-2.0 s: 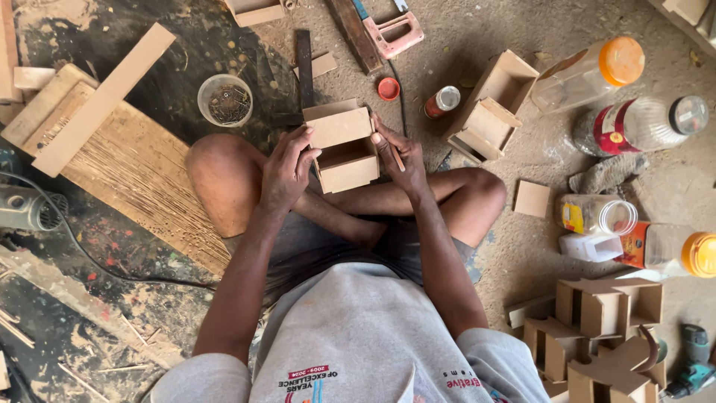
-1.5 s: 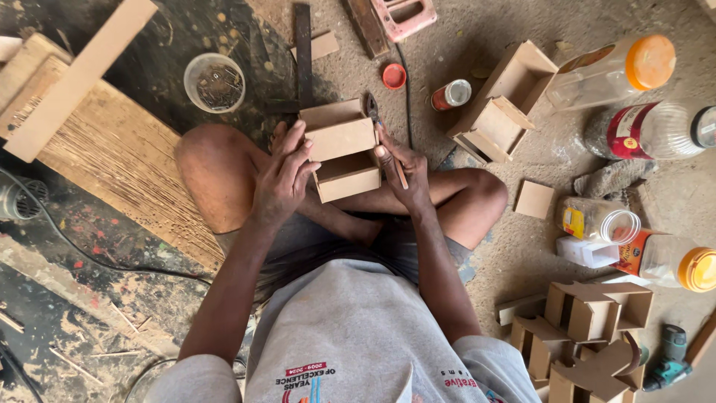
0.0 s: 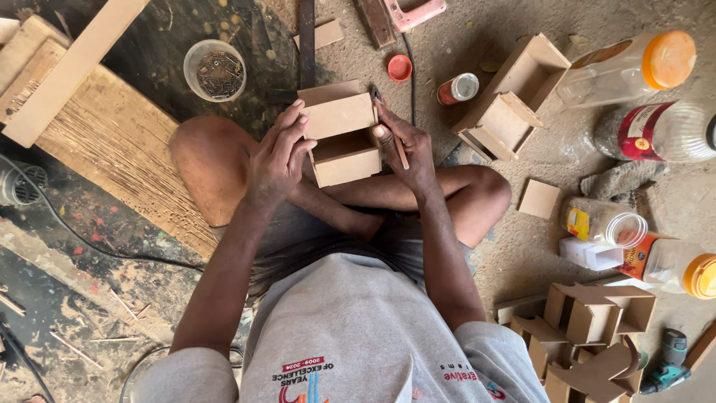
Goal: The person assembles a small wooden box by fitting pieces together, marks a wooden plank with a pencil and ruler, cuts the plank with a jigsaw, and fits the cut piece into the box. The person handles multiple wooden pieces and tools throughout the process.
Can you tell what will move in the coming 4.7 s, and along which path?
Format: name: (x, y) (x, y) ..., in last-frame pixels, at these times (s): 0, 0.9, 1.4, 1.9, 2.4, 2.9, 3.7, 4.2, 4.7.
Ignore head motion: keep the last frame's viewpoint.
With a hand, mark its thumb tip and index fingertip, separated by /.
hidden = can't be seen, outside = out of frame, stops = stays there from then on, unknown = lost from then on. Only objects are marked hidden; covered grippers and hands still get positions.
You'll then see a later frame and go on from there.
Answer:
small MDF box with cab-like compartment: (340, 134) (343, 131) (345, 127) (343, 126) (341, 124) (345, 149) (342, 149) (340, 150) (434, 175)
reddish pencil: (399, 150) (404, 144) (406, 139) (401, 131) (397, 129) (394, 174) (390, 186) (392, 225) hidden
left hand: (313, 139)/(305, 121) (318, 138)/(304, 109) (318, 134)/(288, 92) (316, 130)/(296, 91) (314, 129)/(300, 96) (316, 150)/(306, 123) (337, 188)/(293, 119) (334, 222)/(314, 153) (384, 267)/(416, 195)
right hand: (376, 130)/(378, 103) (378, 125)/(381, 97) (380, 118)/(384, 91) (372, 122)/(380, 87) (372, 116)/(378, 86) (383, 152)/(387, 127) (380, 162)/(385, 143) (381, 204)/(389, 172) (464, 203)/(455, 190)

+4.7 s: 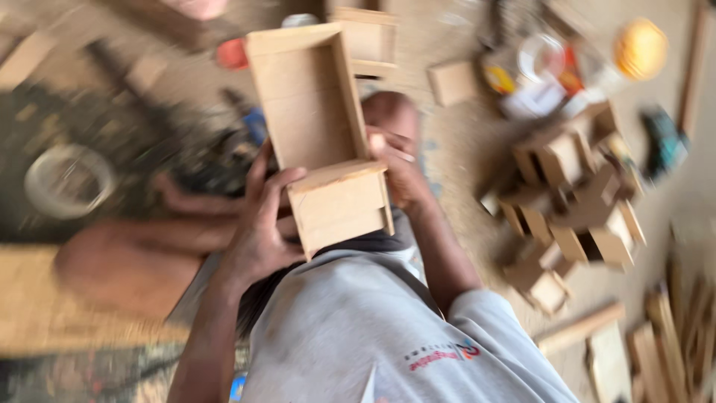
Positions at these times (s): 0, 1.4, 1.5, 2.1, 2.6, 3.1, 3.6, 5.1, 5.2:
small MDF box with cab-like compartment: (319, 134) (459, 144) (462, 142) (454, 145) stops
small open MDF box with cab-like compartment: hidden outside outside outside outside (149, 112) (158, 128) (148, 120) (147, 121)
left hand: (328, 249)/(301, 170) (220, 164)/(169, 125) (178, 146)/(122, 115) outside outside (90, 115)/(100, 126) (93, 122)/(94, 126) (98, 115)/(106, 126) (78, 126)/(89, 129)
right hand: (368, 140)/(359, 131) (491, 140)/(461, 139) (500, 144)/(476, 150) (513, 149)/(507, 146) (520, 137)/(525, 133) (336, 125)/(336, 97) (205, 147)/(183, 95) (197, 135)/(180, 93) (202, 135)/(185, 94)

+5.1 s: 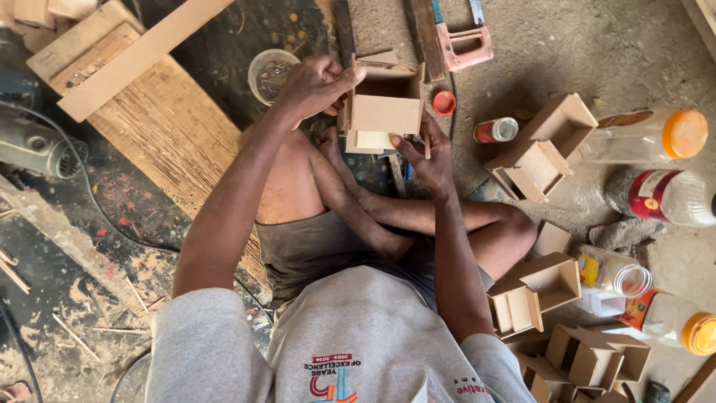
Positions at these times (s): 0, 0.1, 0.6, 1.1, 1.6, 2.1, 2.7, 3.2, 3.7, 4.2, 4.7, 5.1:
long thin MDF strip: (150, 48) (150, 48) (150, 48) (144, 43) (153, 59) (115, 78) (231, 154) (239, 161) (259, 156) (281, 161) (253, 93) (262, 54)
reddish pencil: (426, 143) (426, 143) (453, 164) (465, 197) (459, 201) (440, 216) (419, 183) (447, 182) (447, 184) (445, 185) (462, 155) (440, 128)
left hand: (356, 76)/(341, 81) (338, 70)/(330, 73) (144, 117)/(84, 83) (139, 91)/(84, 68) (172, 107)/(136, 97) (243, 130)/(241, 100) (331, 204)/(322, 157) (362, 231)/(359, 207) (314, 158)/(346, 157) (325, 184)/(344, 124) (306, 115)/(314, 78) (320, 86)/(336, 60)
right hand: (395, 138)/(408, 106) (395, 140)/(409, 109) (428, 155)/(450, 127) (444, 187)/(460, 165) (441, 190)/(454, 169) (427, 195)/(425, 168) (409, 190)/(396, 179) (427, 176)/(429, 157) (434, 163)/(418, 158) (432, 165)/(421, 151) (439, 145)/(445, 129) (411, 125)/(419, 102)

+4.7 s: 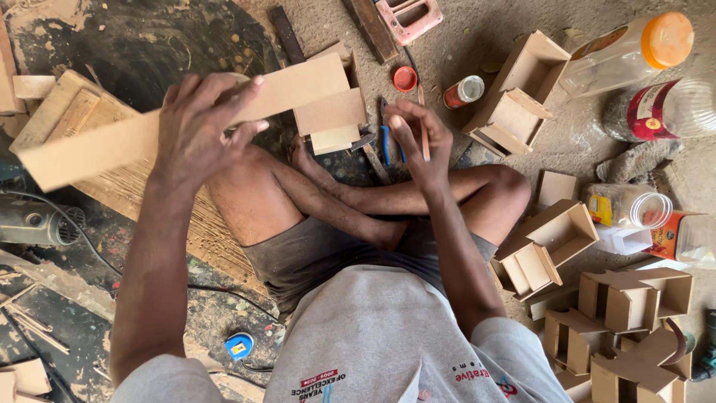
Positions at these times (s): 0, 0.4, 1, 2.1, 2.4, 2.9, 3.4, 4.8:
long thin MDF strip: (190, 121) (196, 83) (206, 79) (211, 81) stops
reddish pencil: (423, 125) (396, 105) (393, 78) (387, 68) (387, 68) (394, 81) stops
left hand: (259, 127)/(254, 90) (268, 95)/(275, 66) (275, 98)/(282, 68) (290, 97)/(291, 69) (287, 80)/(292, 64) (292, 77)/(294, 57) stops
right hand: (396, 122)/(399, 104) (365, 109)/(369, 84) (361, 85)/(367, 42) (355, 80)/(354, 38) (354, 81)/(354, 39) (366, 81)/(362, 46) (360, 79)/(355, 51) (361, 76)/(356, 54)

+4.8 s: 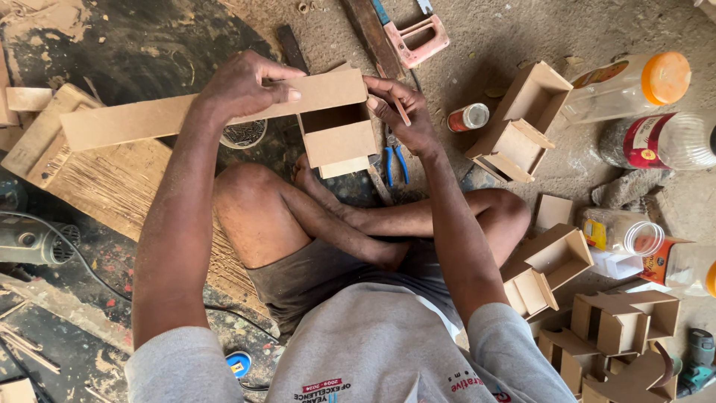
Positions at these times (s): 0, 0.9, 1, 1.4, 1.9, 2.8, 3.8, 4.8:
long thin MDF strip: (216, 110) (220, 106) (220, 108) (216, 106) (221, 101) (224, 94) stops
reddish pencil: (401, 109) (402, 111) (404, 110) (403, 106) (392, 125) (344, 127) stops
left hand: (298, 99)/(300, 78) (301, 95)/(303, 74) (302, 94)/(302, 72) (302, 93)/(303, 71) (307, 90)/(308, 67) (317, 86)/(316, 63) stops
right hand: (369, 104)/(365, 82) (373, 104)/(371, 78) (375, 100)/(372, 78) (372, 96)/(369, 79) (369, 100)/(365, 84) (336, 125)/(331, 117) stops

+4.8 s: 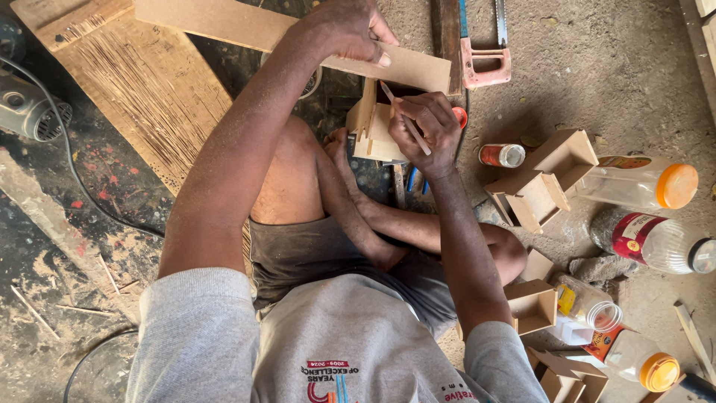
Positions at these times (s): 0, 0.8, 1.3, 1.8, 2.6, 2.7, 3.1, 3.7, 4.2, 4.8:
small open MDF box with cab-like compartment: (380, 118) (380, 118) (380, 118) (380, 118) (380, 118) (380, 118) (392, 132) (434, 101) (424, 98) (432, 102)
long thin MDF strip: (293, 37) (294, 36) (293, 37) (292, 36) (292, 34) (291, 36) (227, 74) (234, 210) (246, 216) (298, 202)
reddish pencil: (405, 118) (407, 117) (405, 117) (406, 116) (440, 126) (445, 126) (443, 128) (492, 124) (446, 169) (433, 204)
left hand: (385, 66)/(391, 44) (386, 66)/(392, 40) (385, 66)/(392, 40) (386, 64)/(392, 39) (385, 62)/(392, 41) (383, 62)/(392, 43) (303, 55)/(309, 31) (275, 177)/(270, 150) (283, 182)/(293, 164) (349, 186)/(358, 173)
right hand: (397, 109)/(400, 105) (399, 108)/(402, 103) (398, 106)/(400, 102) (399, 107)/(402, 103) (434, 94)/(433, 78) (451, 93)/(460, 69) (428, 111)/(441, 100) (473, 107)/(490, 99) (433, 158)/(442, 153) (431, 177)/(431, 162)

